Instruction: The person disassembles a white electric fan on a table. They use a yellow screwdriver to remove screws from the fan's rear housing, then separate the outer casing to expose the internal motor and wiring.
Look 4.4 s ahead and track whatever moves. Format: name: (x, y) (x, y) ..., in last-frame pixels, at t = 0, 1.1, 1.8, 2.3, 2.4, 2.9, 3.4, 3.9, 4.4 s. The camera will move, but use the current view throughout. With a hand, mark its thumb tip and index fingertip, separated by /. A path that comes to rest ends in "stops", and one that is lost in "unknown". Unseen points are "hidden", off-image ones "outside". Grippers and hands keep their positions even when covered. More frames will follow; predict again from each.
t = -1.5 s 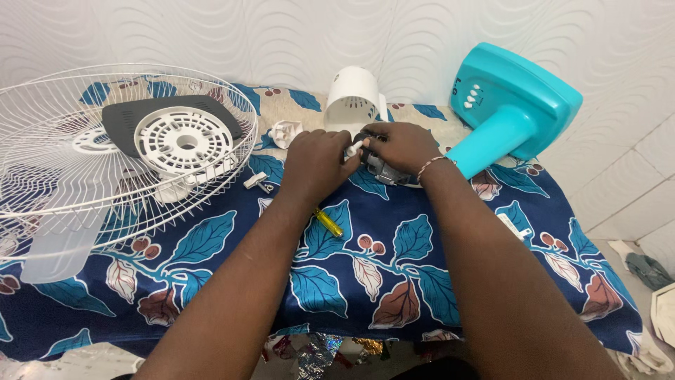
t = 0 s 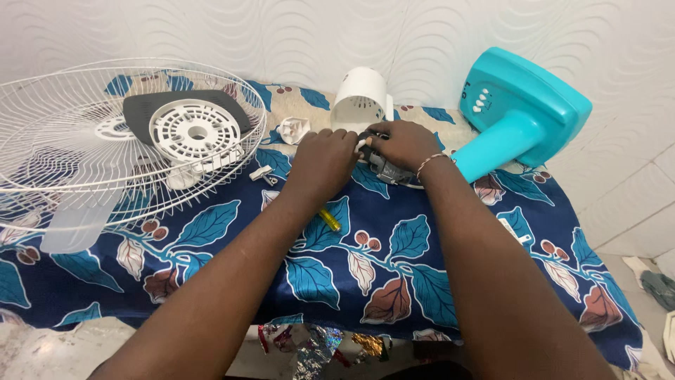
left hand: (359, 159)/(350, 149) (362, 153)/(343, 150) (363, 158)/(357, 138) (368, 156)/(364, 139) (364, 155)/(368, 142) (365, 156)/(361, 135) (360, 160)/(363, 145) (365, 157)/(357, 142) (361, 159)/(364, 136)

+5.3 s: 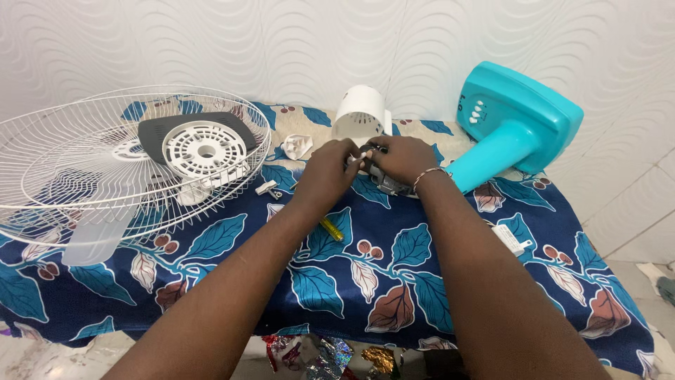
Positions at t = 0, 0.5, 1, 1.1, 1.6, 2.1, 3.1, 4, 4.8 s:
left hand: (361, 164)/(355, 156) (364, 174)/(355, 137) (365, 174)/(359, 143) (364, 172)/(354, 146) (364, 169)/(361, 140) (356, 167)/(354, 152) (347, 176)/(365, 162) (348, 174)/(356, 166) (325, 184)/(321, 173)
right hand: (370, 156)/(373, 146) (371, 157)/(373, 147) (372, 156)/(376, 146) (372, 156)/(375, 146) (372, 156)/(375, 145) (371, 156)/(374, 146) (369, 155)/(372, 146) (369, 157)/(372, 147) (359, 172)/(357, 153)

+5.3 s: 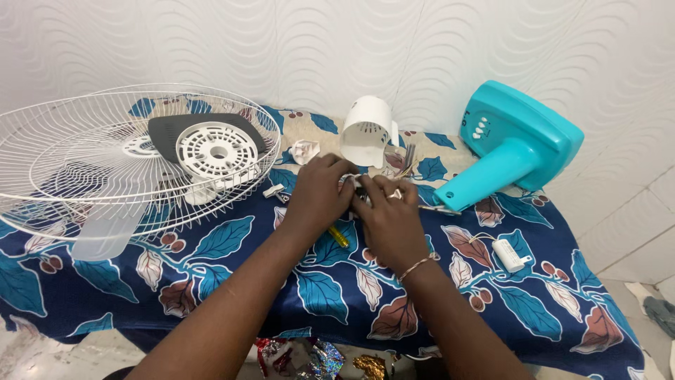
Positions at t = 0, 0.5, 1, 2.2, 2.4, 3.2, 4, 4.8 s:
grey metal fan motor with wires: (374, 195) (381, 201) (392, 206) (394, 208) (394, 208) (404, 213) (404, 213) (379, 194)
white power cable with thin wires: hidden hidden hidden hidden hidden hidden (442, 213) (426, 204)
left hand: (352, 182)/(353, 174) (370, 185)/(361, 180) (381, 189)/(374, 176) (394, 223)/(392, 186) (399, 222)/(396, 192) (412, 209)/(407, 191) (422, 201)/(414, 194) (395, 201)/(392, 173)
right hand: (364, 214)/(353, 196) (381, 219)/(373, 205) (414, 192)/(422, 181) (412, 192)/(415, 196) (415, 192)/(415, 198) (419, 202)/(432, 188) (479, 213)/(495, 203) (467, 200)/(473, 193)

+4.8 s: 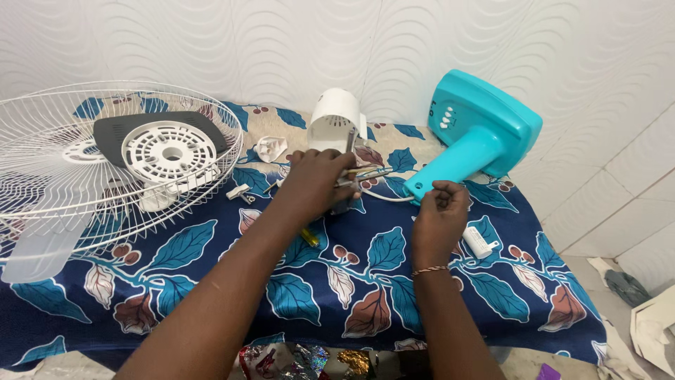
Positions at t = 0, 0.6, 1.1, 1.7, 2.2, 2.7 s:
grey metal fan motor with wires: (342, 189) (313, 169) (307, 163) (309, 169) stops
white power cable with thin wires: (390, 197) (373, 193) (388, 181) (373, 167) (360, 150) (369, 144)
left hand: (358, 196)/(354, 167) (329, 175)/(325, 148) (330, 156)/(329, 142) (335, 163)/(332, 154) (332, 152)/(325, 144) (322, 154)/(328, 145)
right hand: (430, 191)/(436, 184) (365, 200)/(373, 175) (391, 184)/(389, 180) (381, 167)/(376, 164) (362, 168)/(360, 160) (362, 169)/(366, 163)

